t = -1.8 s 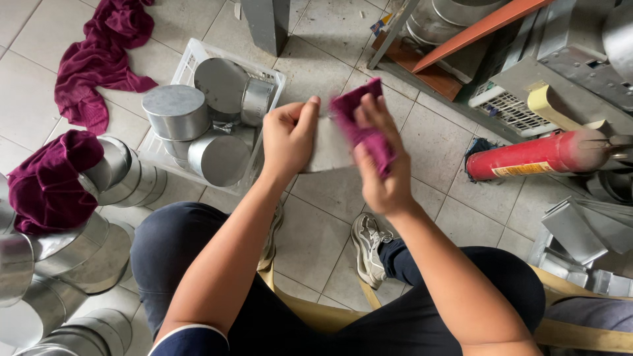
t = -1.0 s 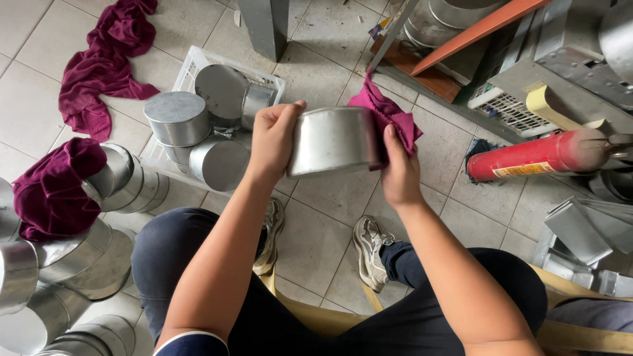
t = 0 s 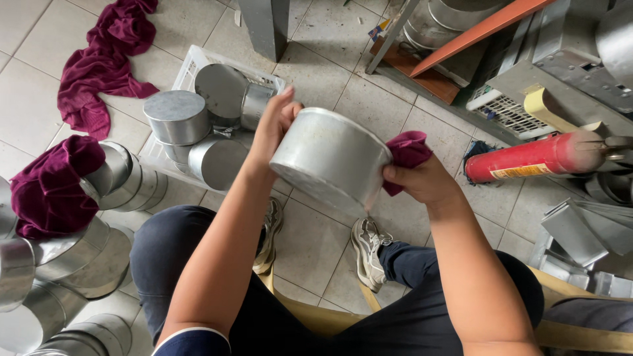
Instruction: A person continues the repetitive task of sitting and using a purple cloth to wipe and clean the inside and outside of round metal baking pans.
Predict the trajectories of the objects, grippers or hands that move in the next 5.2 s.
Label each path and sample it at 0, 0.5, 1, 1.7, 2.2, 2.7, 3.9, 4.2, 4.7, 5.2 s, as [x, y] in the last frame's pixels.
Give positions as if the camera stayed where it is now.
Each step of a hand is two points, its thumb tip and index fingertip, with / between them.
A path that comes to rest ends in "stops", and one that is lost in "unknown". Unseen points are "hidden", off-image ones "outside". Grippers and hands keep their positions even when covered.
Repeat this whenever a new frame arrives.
round metal baking pan: [330, 161] [353, 115] [336, 132] [322, 141] [343, 139] [344, 127] [340, 157] [345, 147] [362, 122] [369, 124]
purple wiping cloth: [407, 155] [338, 171] [336, 165] [354, 129] [334, 186] [368, 151] [371, 151] [332, 182] [387, 147] [427, 116]
left hand: [288, 86]/[296, 122] [339, 112]/[315, 81] [340, 134]/[325, 86] [329, 114]/[303, 99] [351, 137]/[327, 103] [347, 125]/[312, 94] [357, 147]/[335, 125] [348, 136]/[329, 111] [368, 161]/[351, 100] [319, 118]/[319, 76]
right hand: [379, 171]/[388, 170] [335, 174]/[331, 161] [314, 182]/[320, 159] [358, 172]/[339, 146] [330, 176]/[328, 182] [392, 132]/[370, 128] [349, 179]/[344, 156] [322, 181]/[314, 175] [407, 105]/[389, 116] [404, 117]/[397, 118]

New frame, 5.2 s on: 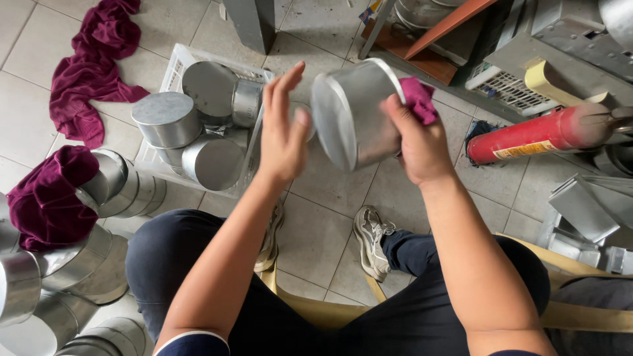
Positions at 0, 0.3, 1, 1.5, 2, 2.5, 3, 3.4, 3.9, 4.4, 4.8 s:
round metal baking pan: [358, 114] [347, 161] [314, 139] [312, 145] [308, 146] [303, 143] [297, 122] [299, 126] [341, 130] [321, 143] [309, 135]
purple wiping cloth: [418, 101] [409, 118] [337, 116] [327, 118] [329, 125] [326, 121] [329, 118] [333, 113] [408, 103] [340, 124] [336, 119]
left hand: [302, 111]/[301, 67] [316, 112]/[327, 147] [293, 92]/[286, 136] [294, 92]/[290, 137] [299, 90]/[290, 135] [280, 87]/[284, 130] [256, 84]/[266, 124] [258, 82]/[266, 122] [291, 91]/[299, 115] [317, 105]/[309, 132] [288, 96]/[281, 133]
right hand: [394, 103]/[387, 105] [374, 128]/[388, 142] [341, 134]/[335, 102] [329, 143]/[331, 106] [334, 146]/[327, 116] [333, 161]/[317, 136] [336, 167]/[330, 134] [344, 159]/[334, 129] [394, 104]/[386, 111] [329, 143]/[322, 112] [333, 148]/[327, 114]

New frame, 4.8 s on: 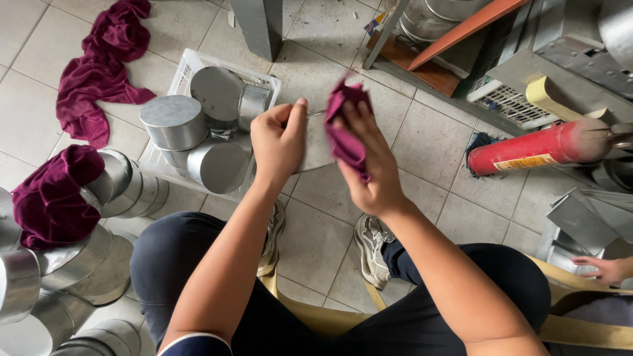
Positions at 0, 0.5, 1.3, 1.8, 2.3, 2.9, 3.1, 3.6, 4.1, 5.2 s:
round metal baking pan: [318, 141] [306, 150] [311, 128] [303, 132] [308, 127] [334, 139] [343, 140] [312, 146] [310, 116] [318, 141]
purple wiping cloth: [346, 127] [335, 131] [331, 132] [332, 132] [345, 127] [395, 120] [406, 118] [337, 121] [328, 138] [347, 119]
left hand: [299, 102]/[291, 138] [297, 105]/[287, 135] [291, 103]/[284, 136] [285, 102]/[271, 133] [277, 99]/[269, 126] [292, 102]/[295, 128] [303, 93]/[311, 114] [307, 98]/[301, 128] [293, 97]/[283, 131] [299, 102]/[290, 138]
right hand: [342, 154]/[337, 121] [335, 182]/[318, 152] [326, 178]/[317, 150] [340, 195]/[325, 161] [348, 163]/[346, 129] [382, 110]/[369, 115] [393, 120]/[384, 123] [324, 165]/[317, 131] [334, 202]/[319, 170] [350, 153]/[348, 117]

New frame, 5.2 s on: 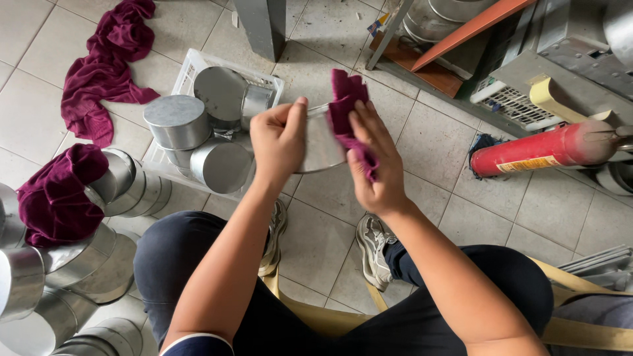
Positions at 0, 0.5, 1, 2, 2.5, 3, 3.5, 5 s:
round metal baking pan: [320, 140] [316, 154] [336, 141] [325, 137] [313, 128] [302, 127] [308, 119] [329, 109]
purple wiping cloth: [349, 119] [342, 119] [393, 114] [367, 118] [350, 122] [339, 124] [348, 129] [337, 154]
left hand: [302, 102]/[293, 138] [304, 107]/[298, 141] [294, 102]/[290, 131] [305, 100]/[293, 133] [288, 91]/[278, 128] [285, 89]/[278, 123] [276, 88]/[271, 120] [314, 120]/[298, 74]
right hand: [353, 153]/[351, 117] [335, 169]/[326, 137] [393, 119]/[379, 121] [363, 139]/[360, 104] [354, 155]/[344, 119] [351, 164]/[333, 138] [362, 163]/[344, 139] [340, 175]/[334, 160]

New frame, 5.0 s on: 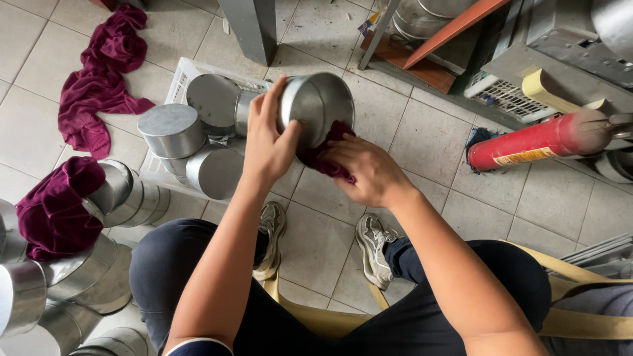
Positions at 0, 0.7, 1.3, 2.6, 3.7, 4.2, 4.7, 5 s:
round metal baking pan: [316, 112] [326, 116] [364, 140] [357, 145] [337, 124] [330, 140] [331, 151] [327, 138]
purple wiping cloth: [327, 155] [343, 151] [353, 141] [338, 130] [340, 145] [321, 171] [334, 155] [332, 167]
left hand: [301, 123]/[284, 78] [320, 123]/[306, 84] [349, 142]/[341, 105] [338, 132]/[335, 104] [319, 122]/[313, 89] [320, 122]/[314, 97] [331, 131]/[320, 114] [329, 131]/[318, 103]
right hand: [332, 176]/[325, 161] [349, 128]/[338, 125] [336, 141]/[323, 144] [317, 173]/[309, 163] [343, 132]/[334, 124] [325, 191]/[321, 189] [334, 182]/[335, 173] [333, 142]/[317, 137]

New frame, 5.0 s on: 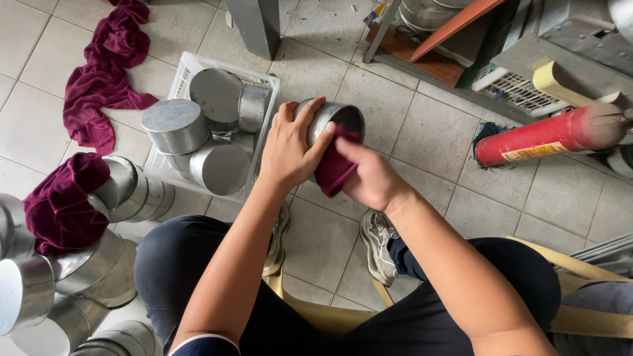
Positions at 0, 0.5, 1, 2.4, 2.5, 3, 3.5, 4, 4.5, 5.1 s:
round metal baking pan: [331, 133] [345, 135] [317, 171] [328, 175] [326, 168] [334, 145] [332, 140] [332, 140] [341, 137] [335, 152]
purple wiping cloth: [336, 163] [318, 172] [335, 159] [309, 195] [312, 212] [363, 140] [345, 159] [325, 155] [329, 161] [323, 183]
left hand: [333, 126]/[322, 98] [310, 104]/[328, 91] [320, 125]/[324, 129] [327, 130]/[354, 132] [322, 126]/[345, 124] [320, 95]/[331, 87] [312, 97]/[324, 89] [311, 97]/[328, 89] [323, 102]/[338, 92] [338, 128]/[342, 111]
right hand: [337, 137]/[321, 132] [325, 183]/[325, 204] [341, 171]/[333, 155] [309, 206]/[311, 217] [342, 222]/[302, 207] [359, 126]/[356, 119] [360, 178]/[338, 157] [349, 167]/[347, 161] [315, 167]/[307, 164] [316, 199]/[319, 185]

